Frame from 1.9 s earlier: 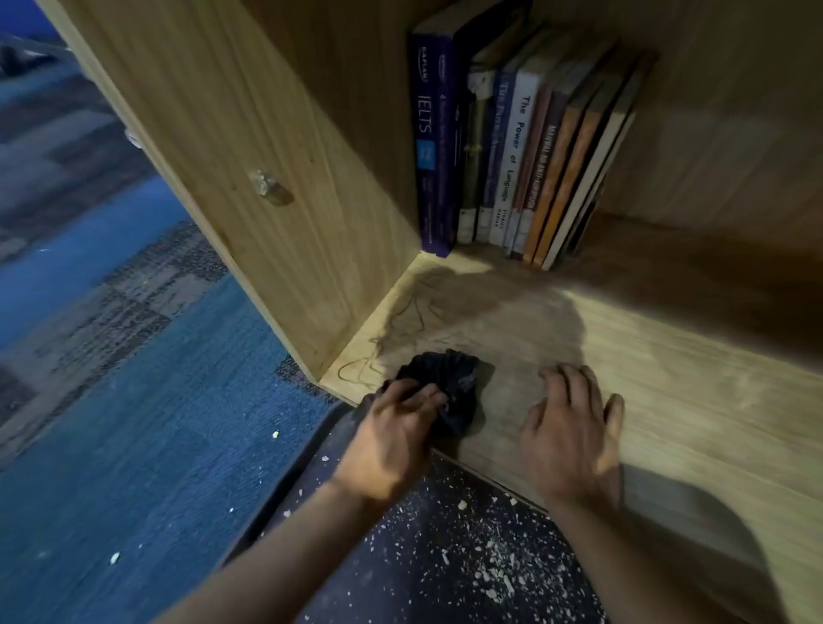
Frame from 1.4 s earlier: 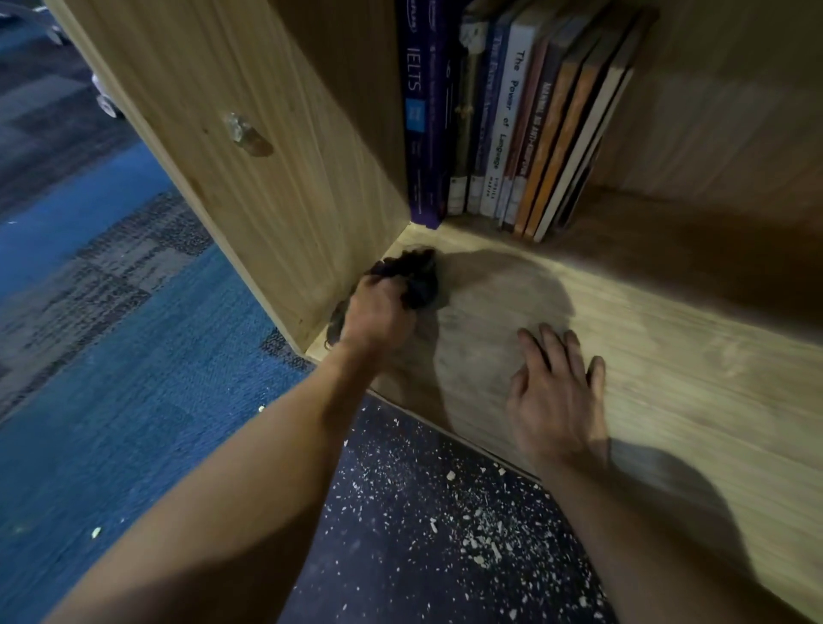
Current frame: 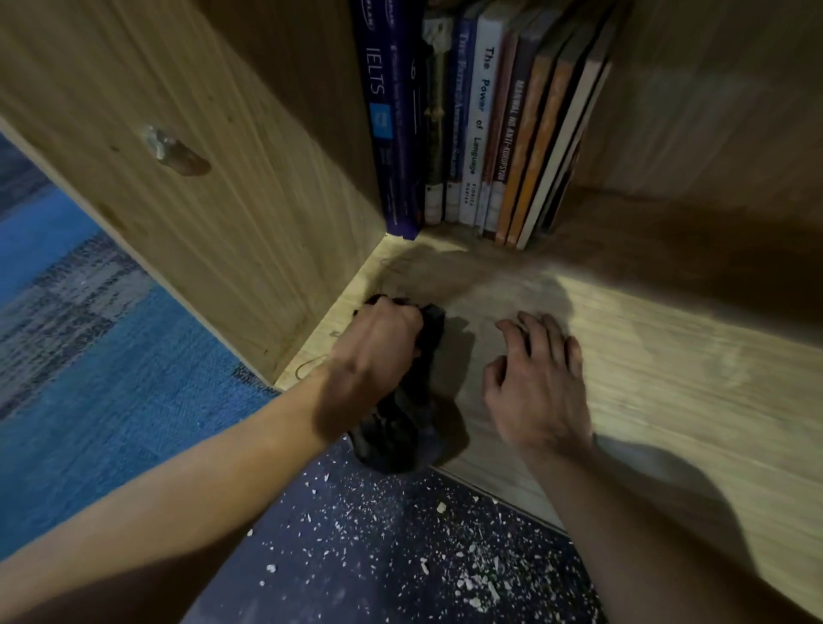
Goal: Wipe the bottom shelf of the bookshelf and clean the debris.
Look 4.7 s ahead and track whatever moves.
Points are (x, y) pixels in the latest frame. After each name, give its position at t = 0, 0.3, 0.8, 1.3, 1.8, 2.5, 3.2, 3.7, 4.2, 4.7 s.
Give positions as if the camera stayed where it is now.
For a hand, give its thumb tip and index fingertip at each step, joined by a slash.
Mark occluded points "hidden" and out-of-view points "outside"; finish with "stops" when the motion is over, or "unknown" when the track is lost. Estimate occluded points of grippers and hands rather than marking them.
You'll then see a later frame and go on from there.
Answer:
dark cleaning cloth: (404, 392) (388, 356) (393, 338) (438, 365) (378, 326) (394, 309) (403, 300) (455, 319) (498, 322) (476, 318)
left hand: (418, 336)/(414, 329) (421, 348)/(420, 331) (404, 291)/(397, 291) (468, 341)/(465, 349) (395, 269)/(393, 266) (417, 264)/(412, 254) (421, 248)/(417, 241) (487, 272)/(489, 256) (546, 307)/(557, 286) (527, 304)/(534, 280)
right hand: (497, 358)/(506, 329) (497, 361)/(506, 330) (498, 361)/(506, 330) (498, 362)/(508, 334) (497, 356)/(506, 328) (498, 359)/(505, 332) (496, 357)/(505, 331) (495, 361)/(511, 334) (522, 362)/(558, 331) (518, 364)/(551, 317)

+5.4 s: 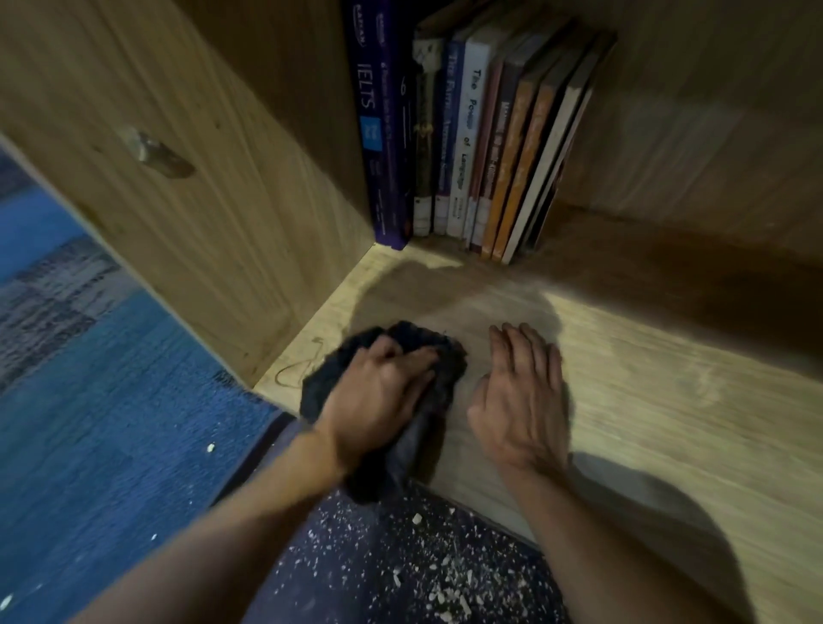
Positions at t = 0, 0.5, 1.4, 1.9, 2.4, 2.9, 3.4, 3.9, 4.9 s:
dark cleaning cloth: (388, 401) (322, 435) (356, 446) (301, 438) (313, 419) (321, 417) (347, 400) (379, 333) (581, 503)
left hand: (427, 374)/(430, 363) (349, 396)/(353, 372) (341, 417)/(348, 391) (277, 409)/(282, 402) (322, 367)/(324, 336) (327, 356)/(324, 325) (360, 338)/(367, 316) (386, 268)/(385, 253) (632, 455)/(632, 425)
right hand: (487, 374)/(499, 337) (486, 378)/(491, 345) (423, 393)/(399, 354) (427, 391)/(398, 354) (426, 391)/(396, 356) (428, 388)/(399, 357) (445, 369)/(442, 334) (443, 365)/(439, 326) (689, 418)/(681, 396)

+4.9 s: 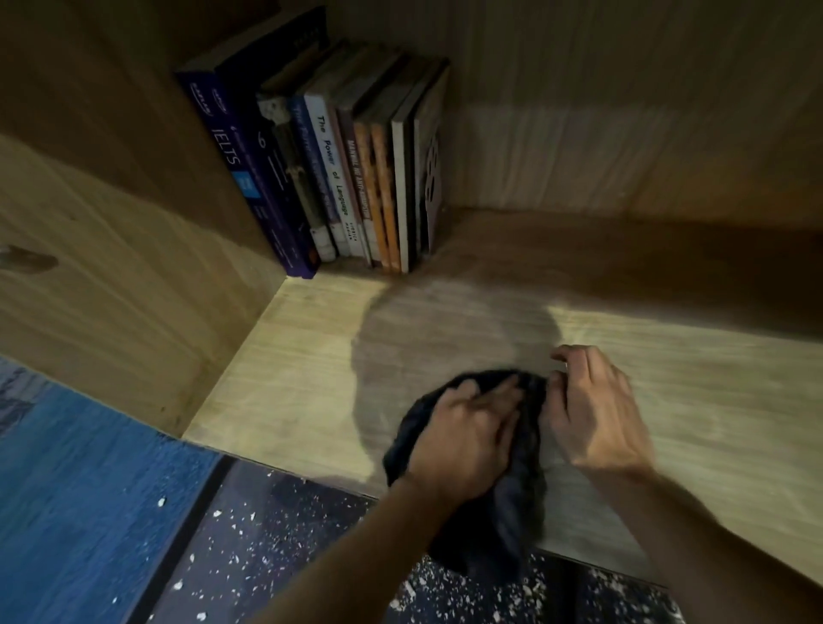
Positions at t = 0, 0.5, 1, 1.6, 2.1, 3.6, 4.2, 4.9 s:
dark cleaning cloth: (482, 470) (315, 341) (332, 353) (395, 473) (401, 455) (410, 350) (430, 399) (447, 330)
left hand: (514, 419)/(519, 392) (313, 290)/(310, 287) (341, 299)/(342, 286) (430, 428)/(440, 397) (429, 401)/(437, 377) (337, 356)/(329, 332) stops
right hand: (557, 377)/(556, 359) (552, 376)/(553, 362) (537, 379)/(534, 352) (541, 380)/(533, 349) (545, 382)/(536, 350) (378, 373)/(365, 357) (391, 421)/(383, 409) (387, 344)/(392, 318)

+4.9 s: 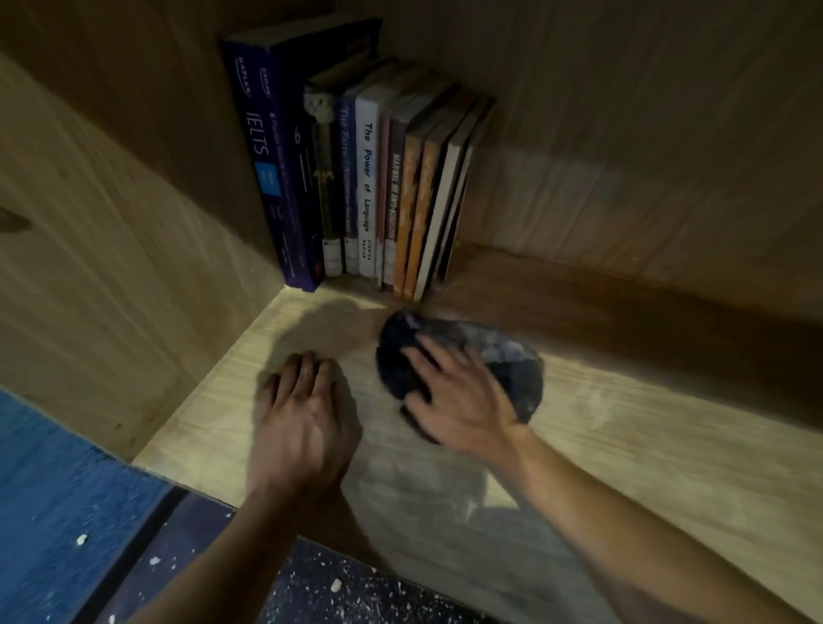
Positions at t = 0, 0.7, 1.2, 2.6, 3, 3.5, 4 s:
dark cleaning cloth: (460, 371) (518, 320) (493, 470) (325, 396) (399, 449) (309, 437) (286, 472)
left hand: (342, 384)/(331, 356) (341, 382)/(329, 354) (340, 382)/(329, 370) (379, 404)/(368, 364) (437, 470)/(440, 410) (356, 438)/(358, 395) (533, 468)/(510, 424)
right hand: (396, 378)/(397, 348) (442, 343)/(447, 315) (423, 512)/(399, 467) (585, 509)/(569, 462) (593, 516)/(581, 452) (600, 509)/(591, 442) (617, 506)/(606, 452)

